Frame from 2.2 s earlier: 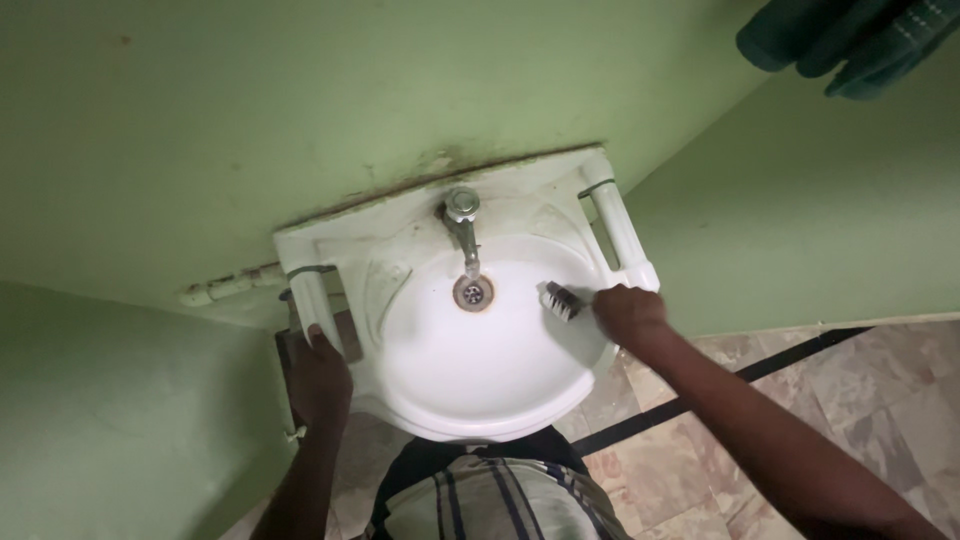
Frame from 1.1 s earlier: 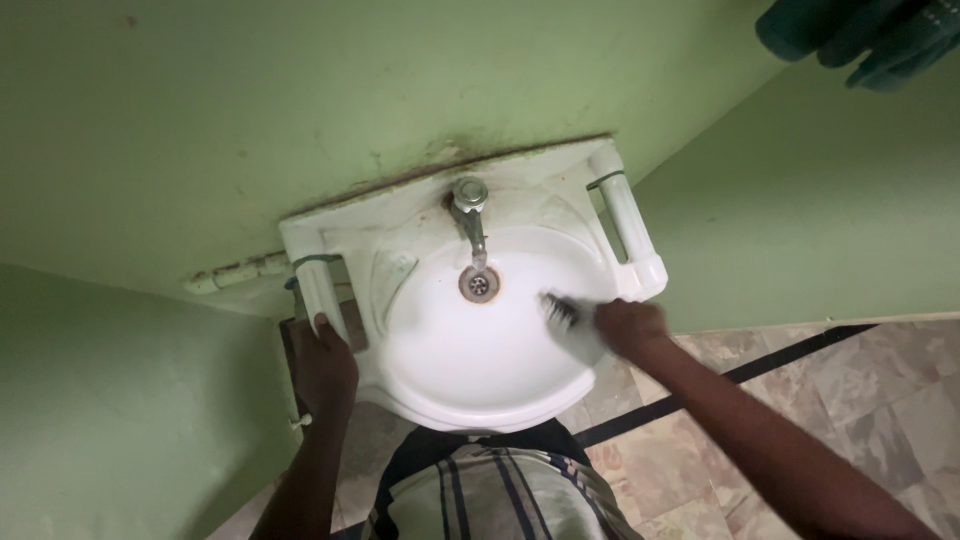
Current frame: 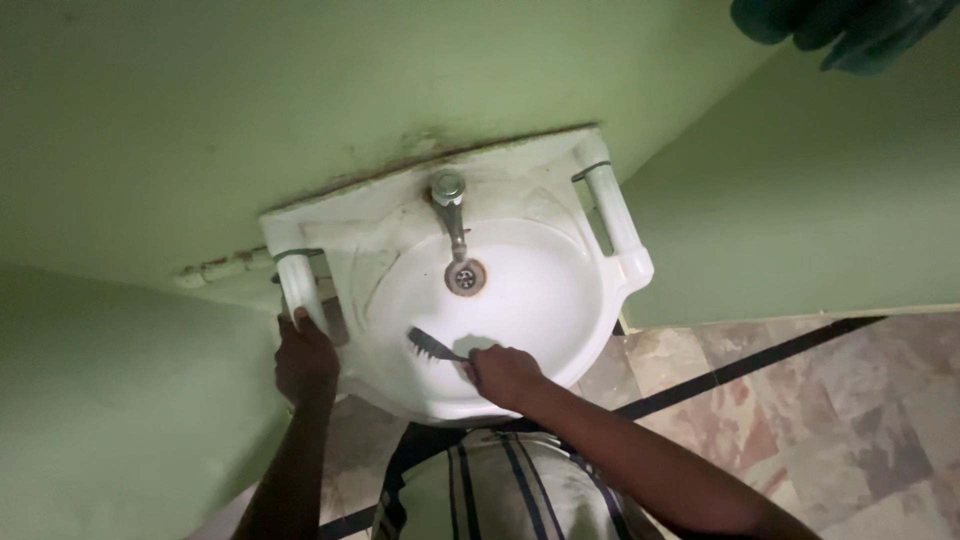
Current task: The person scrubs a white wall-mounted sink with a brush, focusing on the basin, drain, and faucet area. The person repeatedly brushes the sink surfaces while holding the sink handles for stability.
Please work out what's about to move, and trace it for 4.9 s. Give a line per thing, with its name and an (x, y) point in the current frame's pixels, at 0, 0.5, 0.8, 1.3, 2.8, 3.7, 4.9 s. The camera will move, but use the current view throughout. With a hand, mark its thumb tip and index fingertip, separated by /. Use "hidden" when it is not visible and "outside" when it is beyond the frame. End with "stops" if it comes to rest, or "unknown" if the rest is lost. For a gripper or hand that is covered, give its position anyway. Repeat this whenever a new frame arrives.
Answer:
dark scrub brush with white bristles: (449, 354) (532, 297) (518, 338) (551, 240) (575, 203) (573, 207) (496, 268)
right hand: (476, 367)/(486, 371) (553, 315)/(556, 320) (545, 337)/(548, 337) (575, 264)/(579, 259) (598, 252)/(580, 214) (603, 241)/(588, 206) (528, 305)/(503, 279)

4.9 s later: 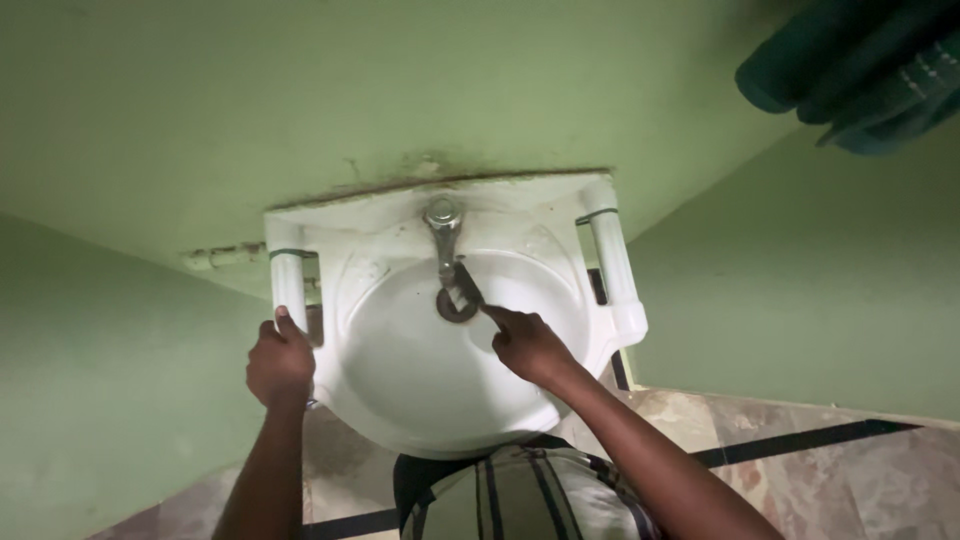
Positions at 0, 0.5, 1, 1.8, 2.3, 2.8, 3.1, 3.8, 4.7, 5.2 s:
dark scrub brush with white bristles: (474, 295) (411, 271) (404, 263) (362, 273) (365, 299) (347, 273) (385, 293) (398, 304) (447, 372) (402, 386)
left hand: (281, 309)/(279, 328) (287, 313)/(286, 330) (276, 314)/(265, 313) (277, 318)/(278, 327) (280, 319)/(284, 332) (274, 326)/(281, 329) (279, 326)/(285, 332) (273, 323)/(260, 315) stops
right hand: (500, 337)/(481, 308) (429, 316)/(417, 276) (423, 315)/(412, 282) (396, 309)/(374, 277) (408, 320)/(377, 293) (389, 308)/(358, 276) (428, 319)/(391, 286) (433, 356)/(415, 316) (472, 383)/(473, 383) (425, 402)/(437, 409)

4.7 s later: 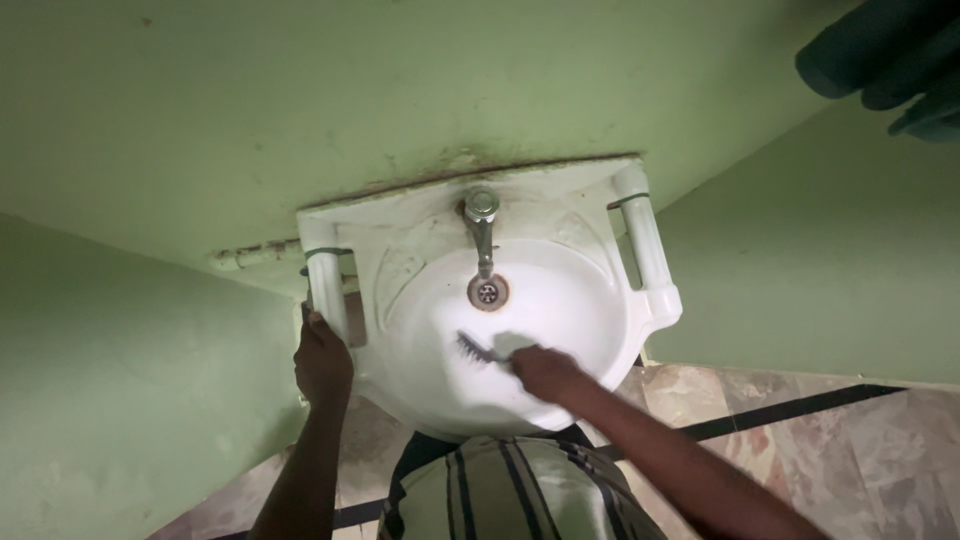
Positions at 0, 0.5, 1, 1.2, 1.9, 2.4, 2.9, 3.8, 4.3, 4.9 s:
dark scrub brush with white bristles: (490, 357) (444, 370) (428, 370) (454, 305) (459, 325) (452, 379) (567, 328) (444, 390) (593, 325) (567, 341)
right hand: (517, 367)/(517, 367) (469, 387)/(479, 393) (459, 389)/(450, 401) (460, 309)/(452, 322) (471, 345)/(470, 358) (487, 392)/(485, 393) (586, 347)/(586, 350) (482, 403)/(475, 395) (624, 351)/(623, 343) (598, 377)/(582, 354)

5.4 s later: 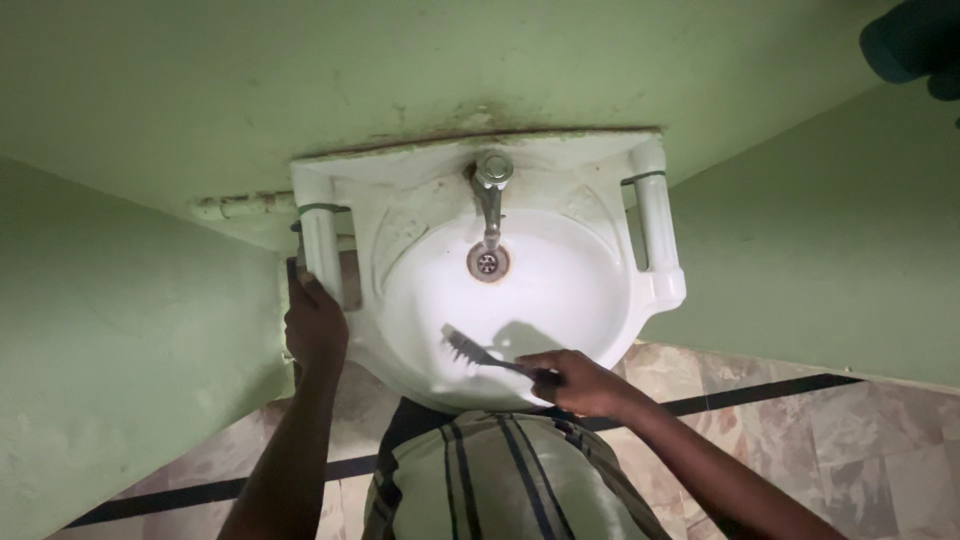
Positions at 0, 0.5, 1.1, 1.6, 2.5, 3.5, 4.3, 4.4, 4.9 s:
dark scrub brush with white bristles: (487, 360) (482, 281) (458, 271) (452, 277) (451, 328) (521, 352) (526, 358) (551, 328) (529, 343)
left hand: (309, 275)/(290, 261) (309, 276)/(290, 262) (307, 277)/(290, 262) (309, 275)/(298, 267) (313, 277)/(302, 269) (310, 274)/(318, 281) stops
right hand: (538, 390)/(521, 363) (502, 308)/(497, 288) (488, 295)/(485, 278) (473, 313)/(467, 289) (472, 357)/(463, 341) (563, 353)/(548, 343) (561, 355)/(550, 349) (590, 327)/(580, 327) (562, 351)/(538, 341)

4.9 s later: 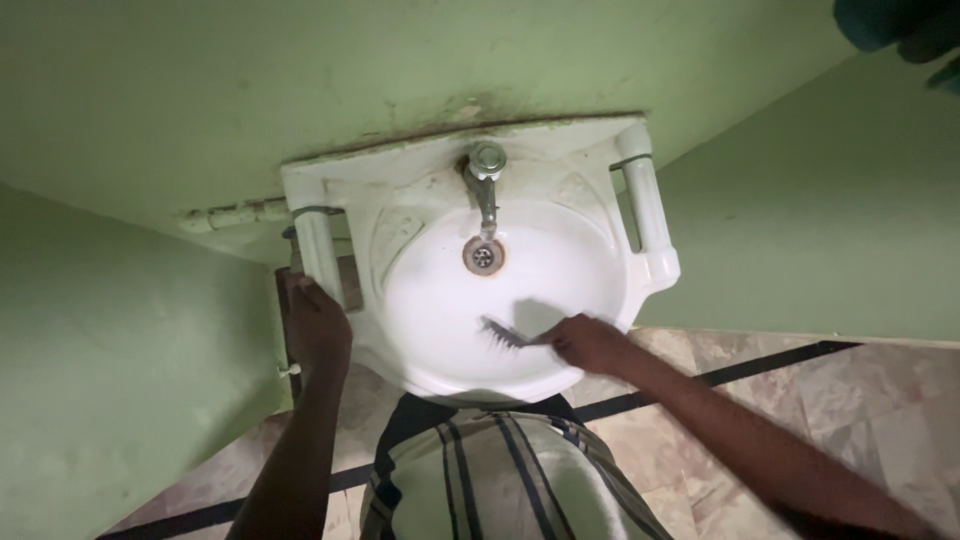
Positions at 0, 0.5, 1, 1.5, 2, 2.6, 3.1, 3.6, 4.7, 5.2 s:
dark scrub brush with white bristles: (523, 342) (458, 354) (589, 299) (542, 346) (498, 363) (569, 335) (564, 332) (530, 347) (577, 287) (557, 272)
right hand: (557, 348)/(533, 339) (486, 375)/(473, 357) (619, 314)/(616, 315) (578, 342)/(557, 339) (541, 375)/(519, 363) (607, 320)/(580, 324) (594, 311)/(584, 318) (566, 342)/(550, 340) (601, 314)/(594, 289) (583, 314)/(576, 297)

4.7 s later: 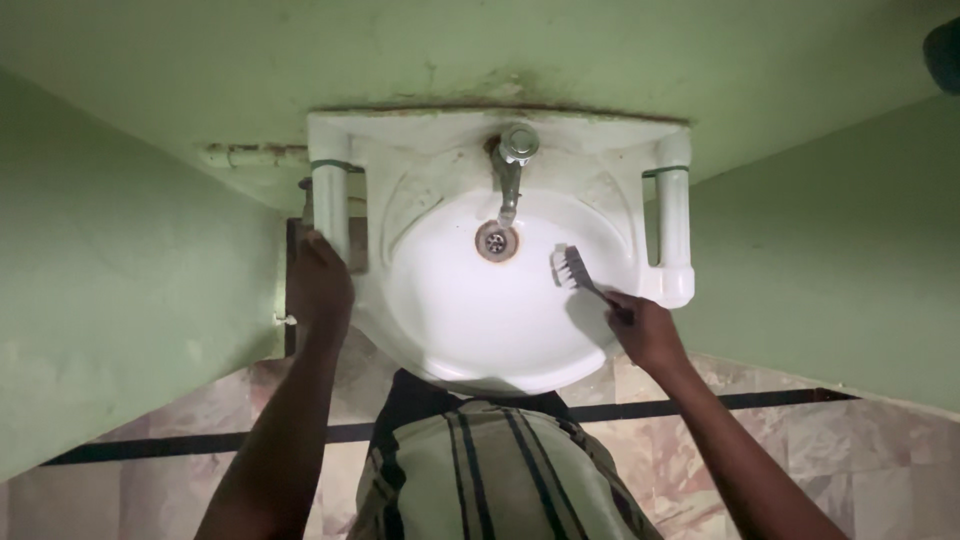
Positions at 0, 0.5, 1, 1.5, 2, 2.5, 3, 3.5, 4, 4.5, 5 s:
dark scrub brush with white bristles: (588, 283) (570, 266) (478, 316) (527, 263) (466, 322) (444, 309) (448, 317) (515, 325) (586, 276) (548, 314) (504, 318)
left hand: (316, 232)/(322, 247) (316, 233)/(321, 247) (314, 230)/(308, 231) (312, 234)/(309, 240) (316, 235)/(320, 244) (316, 235)/(320, 248) (318, 236)/(299, 221) (313, 230)/(295, 215) (314, 232)/(298, 216) (313, 227)/(313, 235) (310, 228)/(307, 225)
right hand: (608, 315)/(606, 289) (589, 312)/(585, 294) (524, 346)/(509, 336) (549, 290)/(541, 283) (504, 340)/(493, 334) (482, 330)/(465, 338) (489, 336)/(471, 344) (553, 332)/(562, 343) (611, 304)/(622, 314) (565, 322)/(582, 334) (533, 334)/(541, 349)

